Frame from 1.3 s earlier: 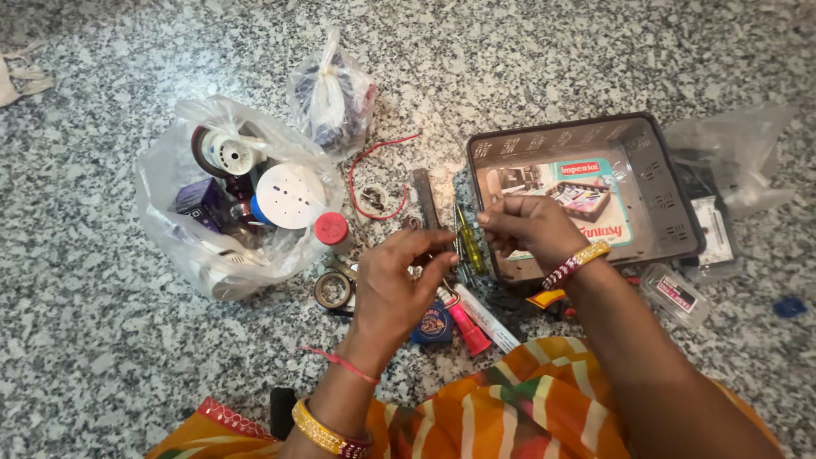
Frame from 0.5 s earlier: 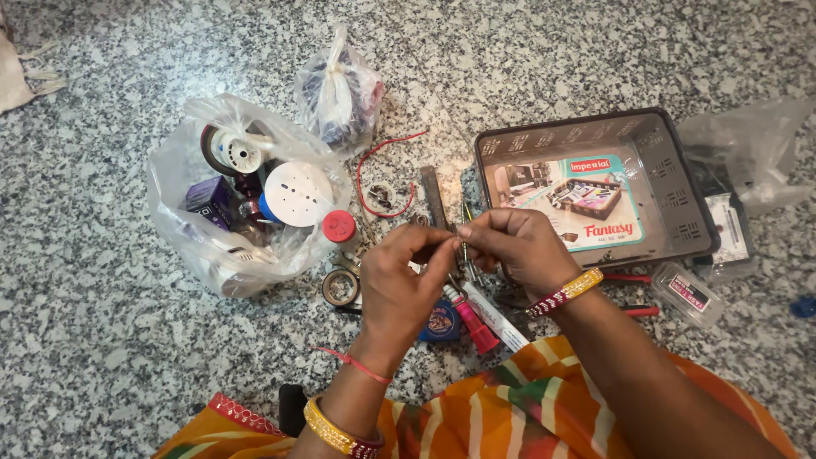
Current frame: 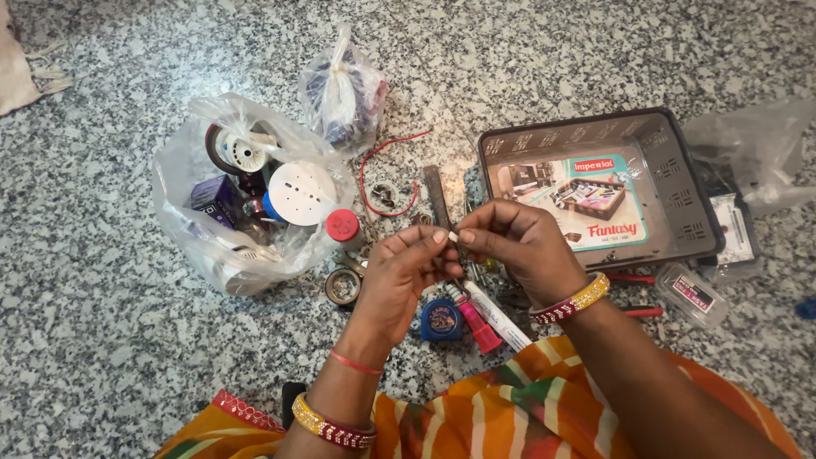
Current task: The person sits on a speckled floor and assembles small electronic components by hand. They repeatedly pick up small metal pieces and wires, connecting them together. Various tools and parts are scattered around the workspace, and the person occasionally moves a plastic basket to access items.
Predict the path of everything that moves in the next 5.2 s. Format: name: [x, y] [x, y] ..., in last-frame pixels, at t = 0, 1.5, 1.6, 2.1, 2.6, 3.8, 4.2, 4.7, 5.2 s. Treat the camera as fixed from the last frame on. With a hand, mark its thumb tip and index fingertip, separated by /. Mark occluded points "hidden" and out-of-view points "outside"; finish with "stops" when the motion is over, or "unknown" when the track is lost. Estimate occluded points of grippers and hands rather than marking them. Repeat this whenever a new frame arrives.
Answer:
left hand: [438, 235]/[448, 244] [394, 316]/[388, 308] [390, 318]/[387, 311] [386, 297]/[383, 292] [442, 269]/[426, 271] [464, 249]/[464, 248] [459, 247]/[463, 250] [456, 247]/[464, 251] [392, 317]/[387, 306]
right hand: [469, 237]/[463, 232] [501, 234]/[494, 226] [509, 223]/[503, 215] [572, 181]/[571, 176] [572, 208]/[578, 196] [485, 251]/[477, 247] [483, 247]/[472, 247] [478, 252]/[468, 248] [477, 260]/[467, 253]

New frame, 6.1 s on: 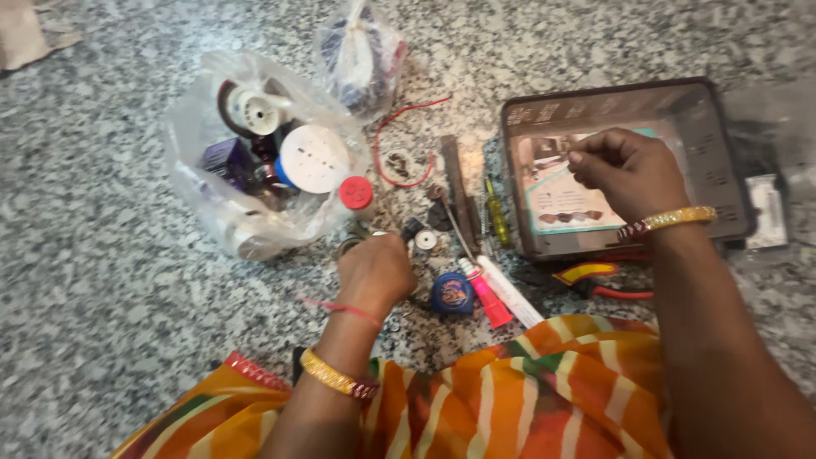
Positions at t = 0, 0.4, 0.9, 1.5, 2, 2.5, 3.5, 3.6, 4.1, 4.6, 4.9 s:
small white cable clip: hidden hidden hidden hidden [493, 203] [481, 215] [481, 213] [481, 213] [491, 200] stops
left hand: [398, 268]/[394, 263] [433, 237]/[422, 237] [442, 237]/[430, 239] [446, 239]/[435, 237] [477, 221]/[472, 207] [472, 216]/[471, 217] [473, 213]/[469, 213] [474, 214]/[468, 214] [468, 208]/[474, 207] stops
right hand: [577, 159]/[577, 156] [600, 177]/[600, 158] [593, 187]/[582, 177] [551, 185]/[562, 192] [504, 200]/[498, 211] [500, 205]/[489, 221] [495, 215]/[489, 215] [494, 215]/[490, 215] [503, 197]/[494, 209] stops

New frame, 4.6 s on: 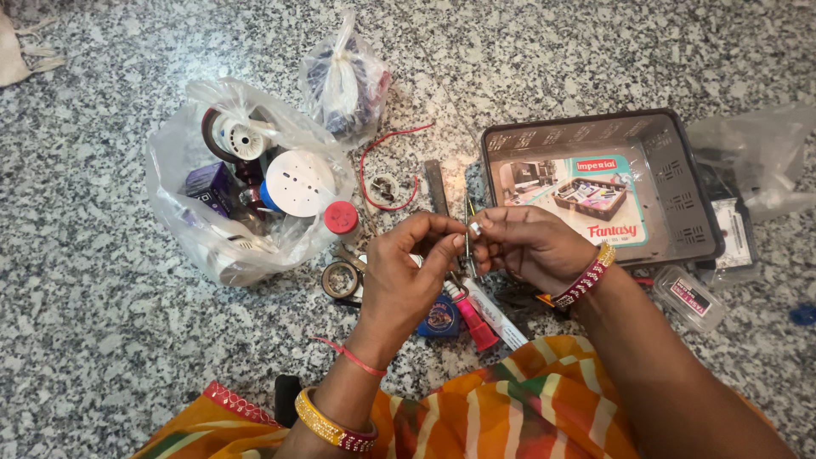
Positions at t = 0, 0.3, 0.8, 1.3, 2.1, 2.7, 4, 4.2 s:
left hand: [457, 237]/[459, 235] [457, 238]/[459, 234] [456, 238]/[460, 234] [459, 239]/[456, 239] [389, 314]/[390, 308] [393, 312]/[392, 304] [453, 262]/[454, 251] [454, 262]/[455, 252]
right hand: [488, 222]/[476, 237] [489, 220]/[478, 235] [486, 223]/[477, 233] [479, 242]/[473, 247] [498, 222]/[492, 223] [519, 202]/[515, 201] [576, 209]/[560, 195] [589, 194]/[587, 170]

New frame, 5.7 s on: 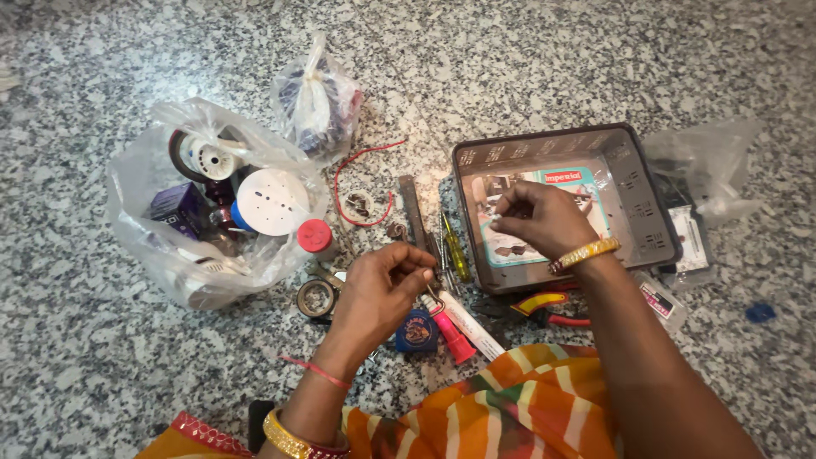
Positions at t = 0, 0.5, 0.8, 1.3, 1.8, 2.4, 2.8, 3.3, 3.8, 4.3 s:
small white cable clip: hidden [440, 254] [437, 253] [436, 260] [436, 265] [433, 339] hidden hidden hidden hidden
left hand: [428, 275]/[429, 266] [435, 267]/[433, 258] [425, 253]/[427, 255] [423, 254]/[429, 256] [421, 259]/[432, 261] [428, 333]/[422, 333] [362, 329]/[354, 317] [345, 324]/[328, 312] [347, 313]/[341, 312] [357, 309]/[355, 311]
right hand: [494, 225]/[501, 215] [446, 260]/[453, 245] [445, 263]/[449, 244] [446, 265]/[444, 254] [450, 253]/[450, 256] [444, 274]/[446, 272] [442, 282]/[441, 273] [441, 281]/[442, 268] [441, 282]/[440, 268] [508, 215]/[508, 211]

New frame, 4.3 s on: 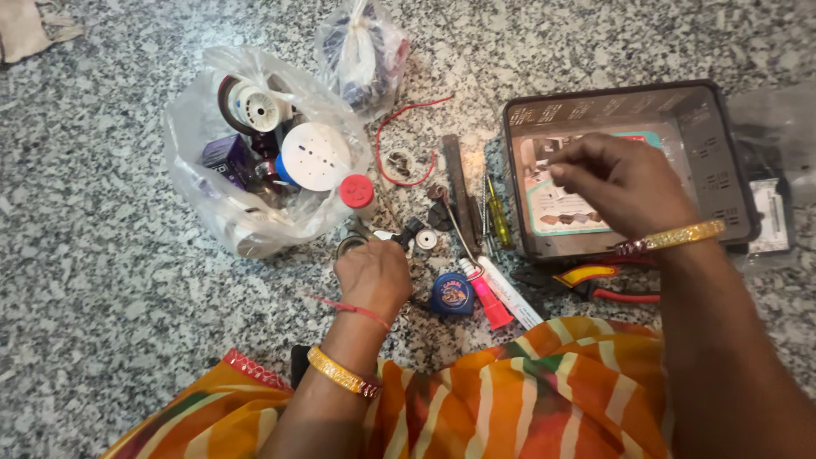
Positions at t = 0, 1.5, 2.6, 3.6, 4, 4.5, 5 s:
small white cable clip: hidden [493, 207] [477, 225] [485, 221] [485, 228] hidden hidden
left hand: [391, 265]/[390, 267] [464, 220]/[465, 225] [466, 215]/[472, 224] [468, 221]/[473, 219] [471, 219]/[474, 217] [402, 258]/[388, 251] [369, 269]/[365, 268]
right hand: [559, 174]/[559, 171] [498, 213]/[503, 213] [485, 228]/[488, 230] [484, 235]/[493, 223] [484, 236]/[489, 229] [488, 240]/[490, 232] [485, 240]/[483, 229]

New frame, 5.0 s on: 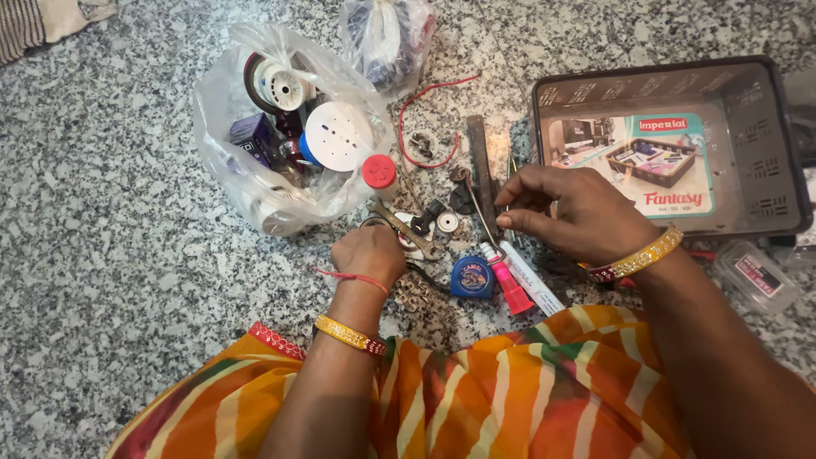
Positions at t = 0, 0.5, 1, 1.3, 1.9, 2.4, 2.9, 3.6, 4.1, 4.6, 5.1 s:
small white cable clip: hidden hidden hidden hidden hidden [577, 164] [525, 193] [515, 212] [510, 205] [512, 192] [512, 192]
left hand: [387, 249]/[383, 247] [386, 249]/[380, 248] [419, 248]/[416, 246] [501, 246]/[495, 243] [511, 229]/[509, 224] [512, 229]/[510, 226] [507, 204]/[502, 193] [509, 210]/[503, 203] [499, 200]/[487, 201] [475, 203]/[474, 197] [481, 219]/[482, 203]
right hand: [507, 220]/[505, 209] [504, 222]/[502, 206] [515, 212]/[516, 198] [618, 128]/[619, 129] [608, 176]/[624, 171] [580, 165]/[580, 165] [535, 189]/[526, 188] [522, 207]/[516, 215] [521, 213]/[512, 207] [515, 197]/[522, 198] [513, 198]/[522, 201]

